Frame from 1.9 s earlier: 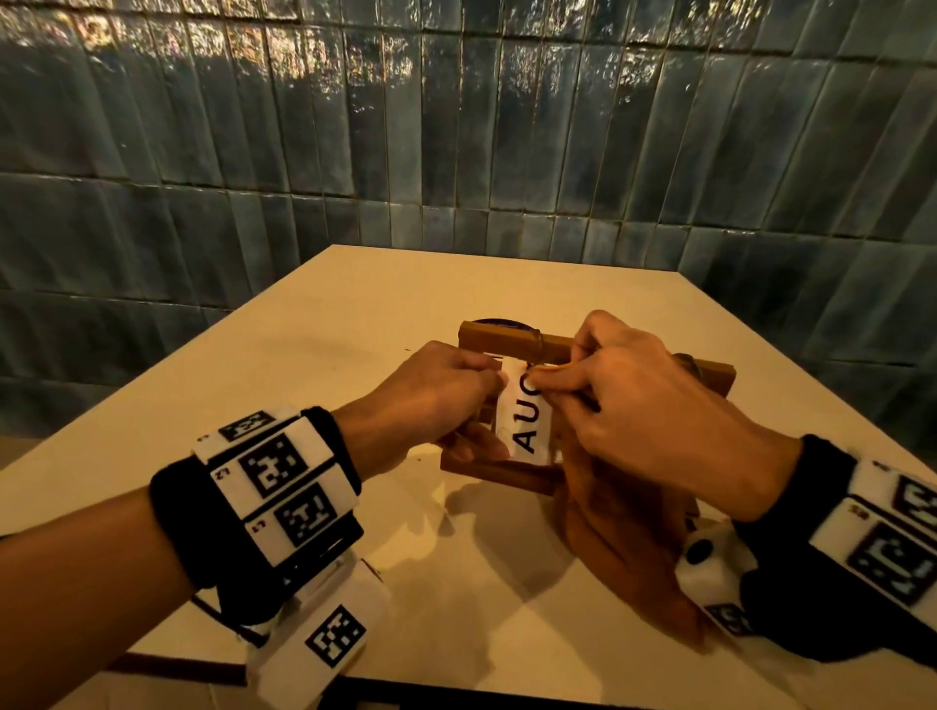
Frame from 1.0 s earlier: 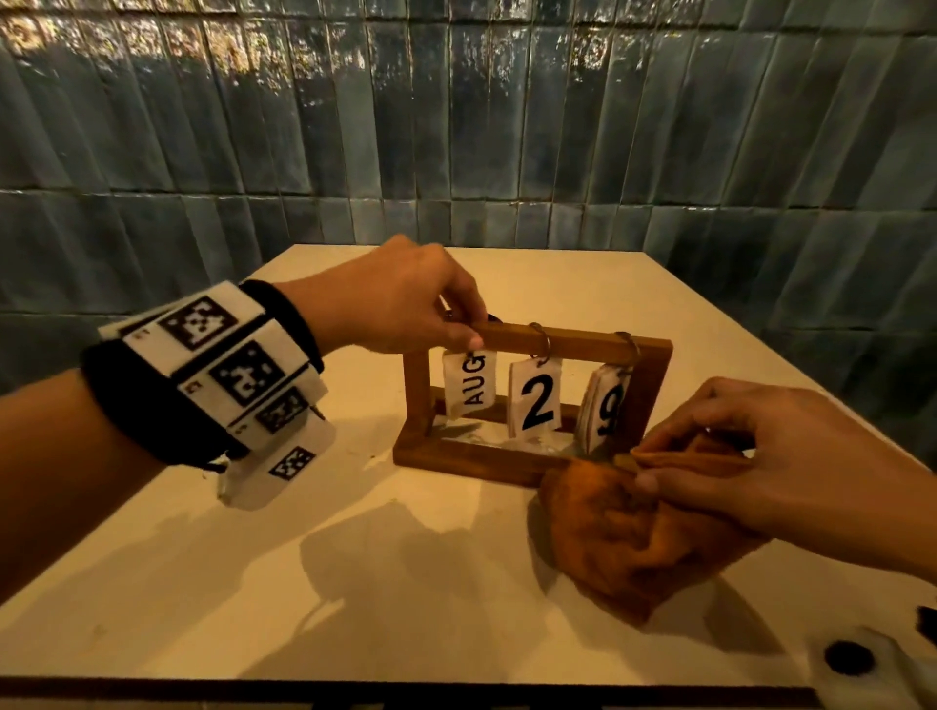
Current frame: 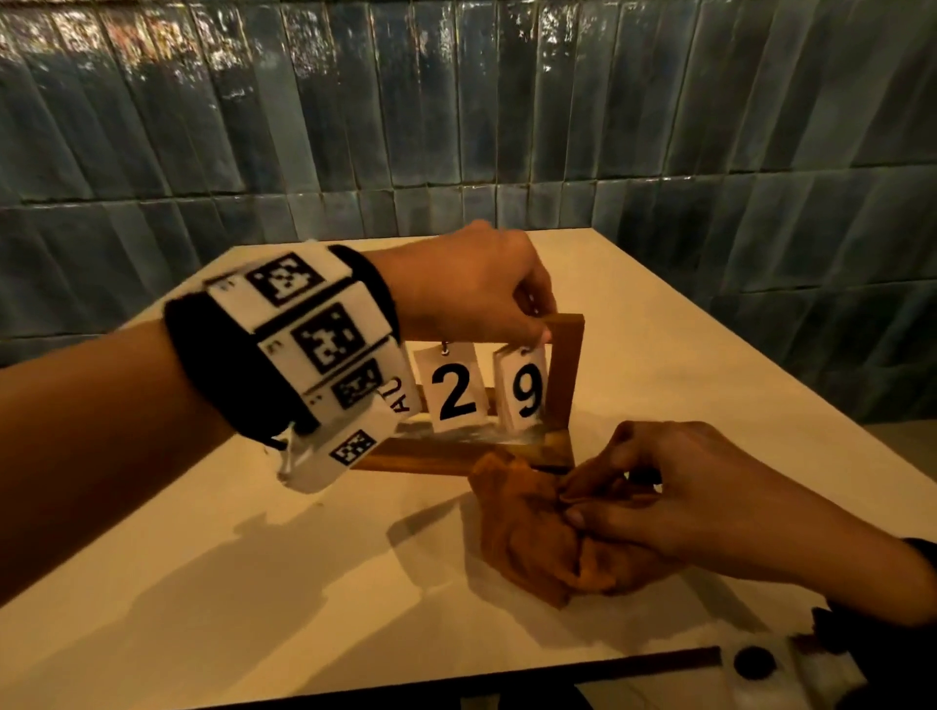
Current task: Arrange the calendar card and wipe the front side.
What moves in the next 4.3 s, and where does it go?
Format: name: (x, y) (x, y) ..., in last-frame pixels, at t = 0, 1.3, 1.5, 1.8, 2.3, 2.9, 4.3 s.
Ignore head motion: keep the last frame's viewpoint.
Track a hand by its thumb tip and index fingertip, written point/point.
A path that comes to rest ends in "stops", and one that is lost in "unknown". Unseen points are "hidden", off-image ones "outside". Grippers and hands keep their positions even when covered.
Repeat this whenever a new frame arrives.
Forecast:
orange cleaning cloth: (556, 534) (583, 501) (592, 497) (588, 498) (585, 498) (597, 489) (604, 489)
left hand: (560, 323)/(562, 310) (510, 317)/(504, 332) (512, 313)/(503, 323) (527, 353)/(517, 328) (503, 345)/(506, 334) (502, 347)/(507, 327) (506, 354)/(505, 334)
right hand: (557, 511)/(545, 490) (564, 414)/(527, 416) (577, 415)/(546, 420) (562, 400)/(535, 399) (569, 394)/(536, 407) (587, 385)/(564, 391) (586, 427)/(545, 440)

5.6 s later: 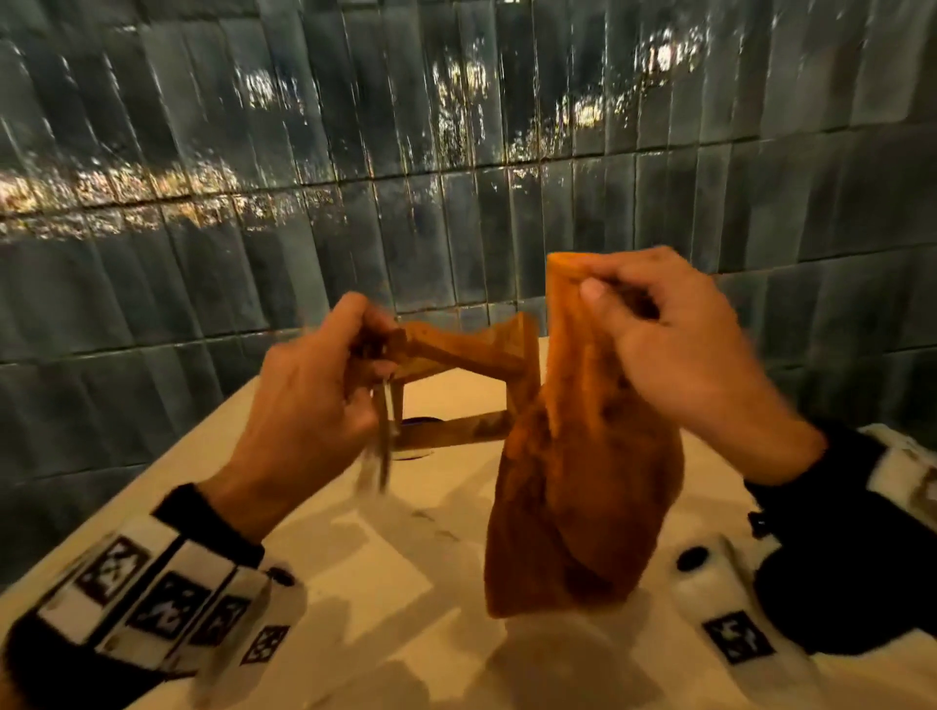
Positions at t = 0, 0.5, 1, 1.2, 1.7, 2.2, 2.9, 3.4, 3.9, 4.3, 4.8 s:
wooden flip calendar: (451, 384) (425, 391) (418, 399) (421, 390) (383, 387) (351, 397) (335, 408) (383, 374) (396, 356) (391, 349) (358, 370)
orange cleaning cloth: (583, 468) (526, 535) (499, 532) (517, 535) (592, 532) (550, 524) (538, 551) (535, 565) (517, 572) (435, 591) (450, 590)
left hand: (380, 377)/(400, 340) (375, 378)/(383, 359) (381, 398)/(393, 372) (371, 376)/(368, 359) (385, 430)/(405, 403) (393, 439)/(410, 429) (410, 471)/(423, 471) (353, 442)/(403, 412) (448, 444)/(441, 416) (353, 402)/(366, 361) (236, 379)/(263, 371)
right hand: (573, 277)/(556, 250) (477, 367)/(454, 333) (470, 390)/(440, 333) (491, 411)/(462, 369) (474, 400)/(472, 378) (489, 362)/(485, 351) (475, 387)/(465, 379) (466, 406)/(473, 390) (461, 402)/(470, 387) (404, 426)/(410, 413) (447, 419)/(421, 397)

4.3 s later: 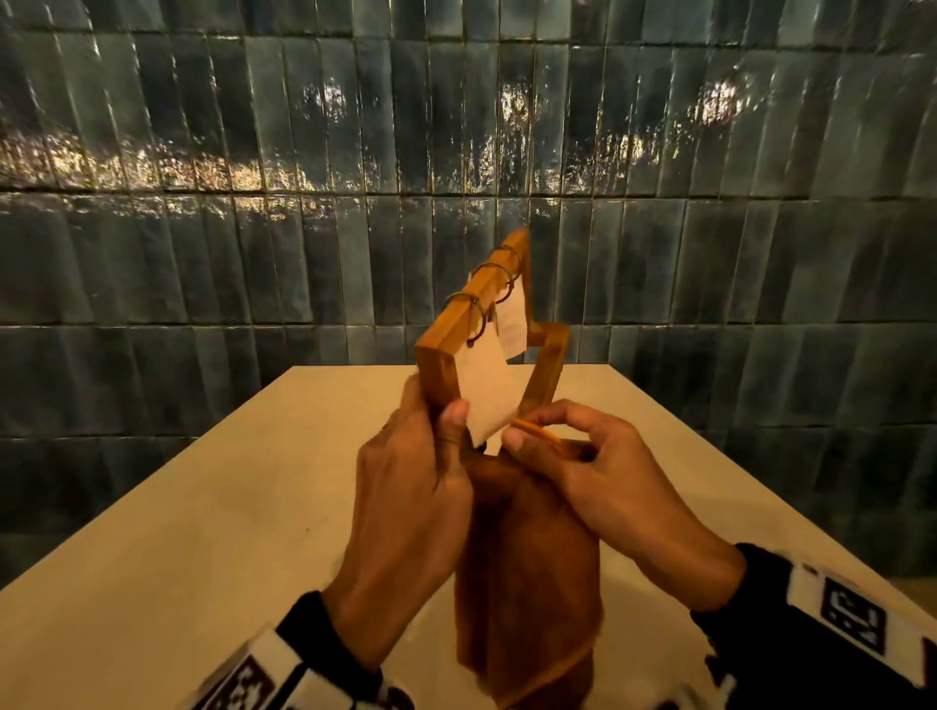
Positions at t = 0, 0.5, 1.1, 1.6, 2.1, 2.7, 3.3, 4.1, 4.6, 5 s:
wooden flip calendar: (495, 359) (463, 373) (464, 380) (465, 401) (467, 399) (452, 396) (405, 384) (405, 350) (448, 369) (454, 374)
orange cleaning cloth: (530, 578) (528, 584) (526, 603) (545, 588) (529, 597) (517, 596) (600, 556) (608, 587) stops
left hand: (463, 401)/(468, 366) (355, 367)/(388, 363) (360, 384)/(392, 385) (351, 396)/(385, 391) (357, 399)/(390, 391) (384, 428)/(401, 420) (319, 410)/(347, 395) (497, 383)/(468, 342) (421, 302)/(416, 266) (431, 302)/(430, 304)
right hand: (500, 428)/(499, 418) (526, 428)/(499, 406) (478, 457)/(448, 423) (505, 448)/(470, 410) (477, 475)/(437, 419) (455, 518)/(406, 439) (578, 461)/(573, 447) (457, 335)/(469, 325) (515, 317)/(504, 304) (518, 314)/(510, 306)

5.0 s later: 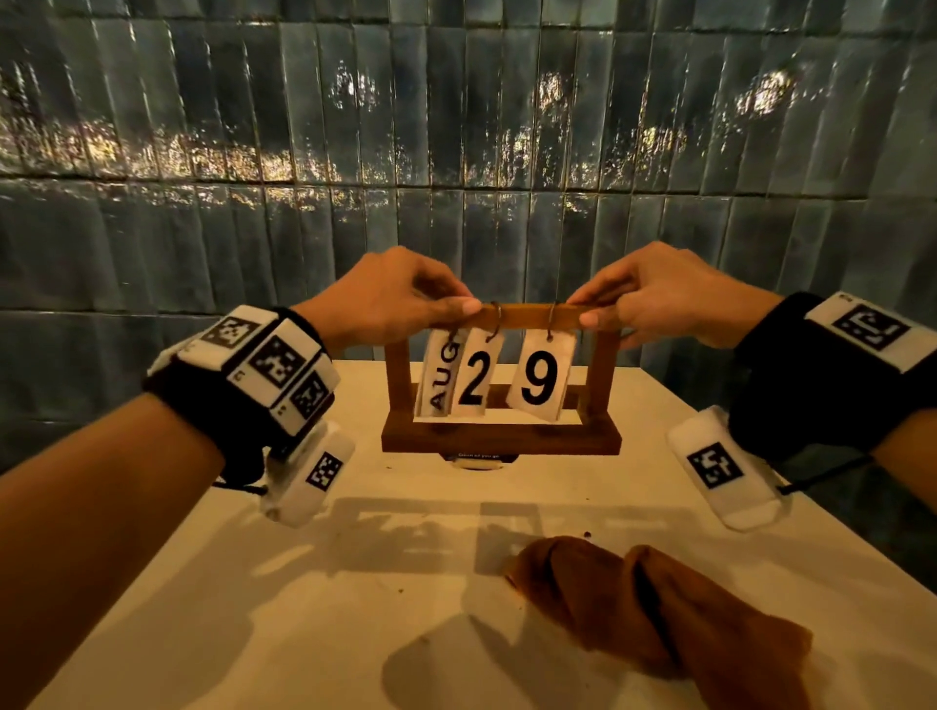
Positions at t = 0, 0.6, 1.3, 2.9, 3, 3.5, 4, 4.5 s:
wooden flip calendar: (502, 381) (507, 358) (507, 348) (475, 366) (478, 369) (494, 374) (502, 380) (483, 383)
orange cleaning cloth: (666, 615) (666, 615) (666, 615) (579, 499) (545, 493) (512, 514) (513, 513) (530, 483)
left hand: (481, 304)/(478, 305) (455, 298)/(463, 293) (445, 267)/(478, 315) (405, 287)/(446, 340) (411, 286)/(454, 339) (430, 282)/(465, 341) (439, 285)/(472, 346) (438, 283)/(478, 341)
right hand: (572, 318)/(565, 309) (561, 310)/(553, 304) (568, 306)/(554, 302) (538, 368)/(536, 378) (491, 373)/(483, 366) (438, 410)/(430, 400) (442, 391)/(431, 379) (495, 344)/(479, 343)

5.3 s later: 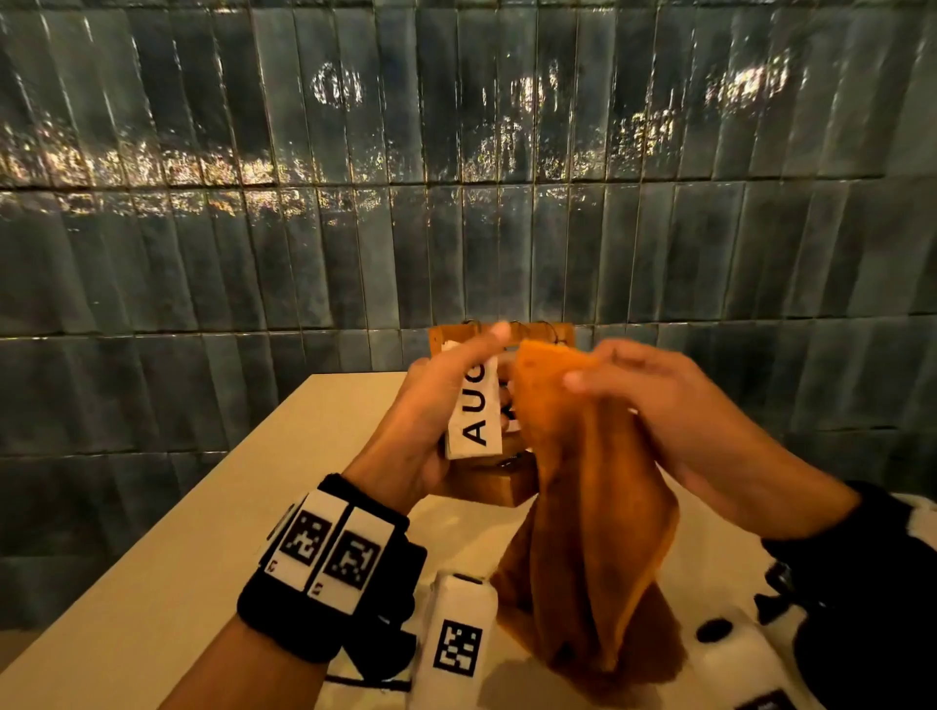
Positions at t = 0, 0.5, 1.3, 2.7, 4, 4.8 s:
wooden flip calendar: (498, 413) (570, 392) (567, 410) (525, 410) (495, 401) (499, 397)
orange cleaning cloth: (590, 520) (590, 567) (595, 568) (593, 551) (596, 649) (596, 649)
left hand: (508, 324)/(514, 365) (453, 288)/(522, 368) (468, 301)/(519, 378) (451, 310)/(492, 360) (392, 300)/(435, 345) (400, 302)/(438, 347)
right hand: (555, 361)/(561, 387) (465, 380)/(455, 358) (471, 387)/(460, 367) (525, 385)/(506, 379) (599, 564)/(575, 534) (430, 426)/(439, 414)

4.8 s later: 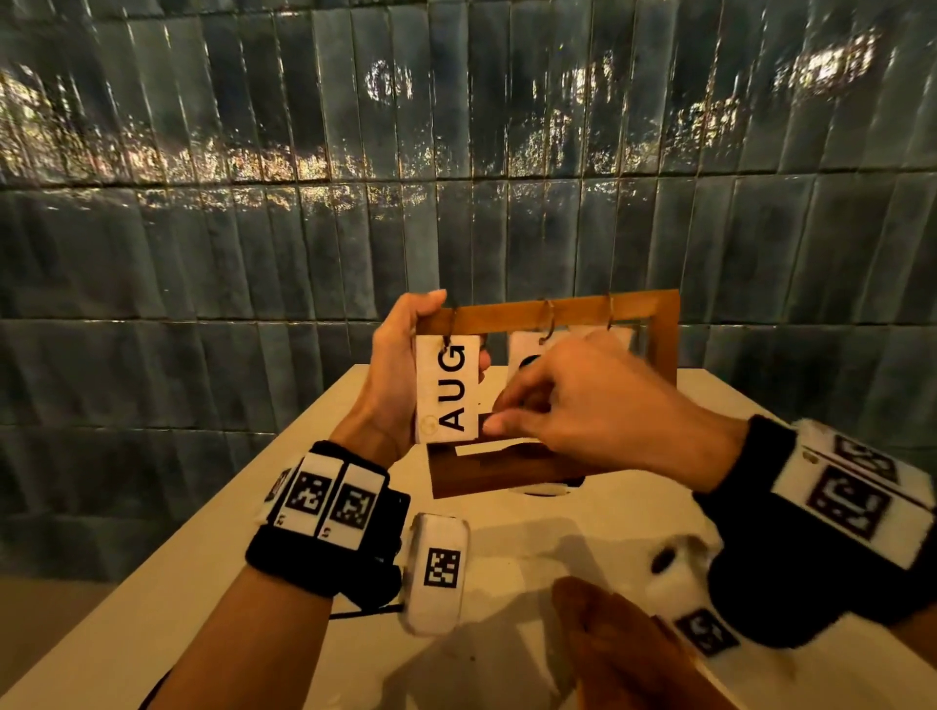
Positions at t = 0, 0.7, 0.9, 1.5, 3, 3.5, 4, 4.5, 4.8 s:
wooden flip calendar: (542, 392) (553, 409) (536, 397) (541, 350) (536, 369) stops
left hand: (447, 295)/(482, 341) (458, 304)/(487, 351) (435, 297)/(465, 336) (479, 281)/(486, 310) (500, 340)/(499, 332) (500, 340)/(500, 332) (509, 342)/(509, 333) stops
right hand: (473, 418)/(481, 406) (482, 403)/(481, 407) (547, 364)/(553, 392) (587, 302)/(579, 292) (567, 342)/(555, 333) (562, 345)/(555, 335) (562, 346)/(561, 336) (531, 345)/(527, 331) (529, 344)/(528, 332)

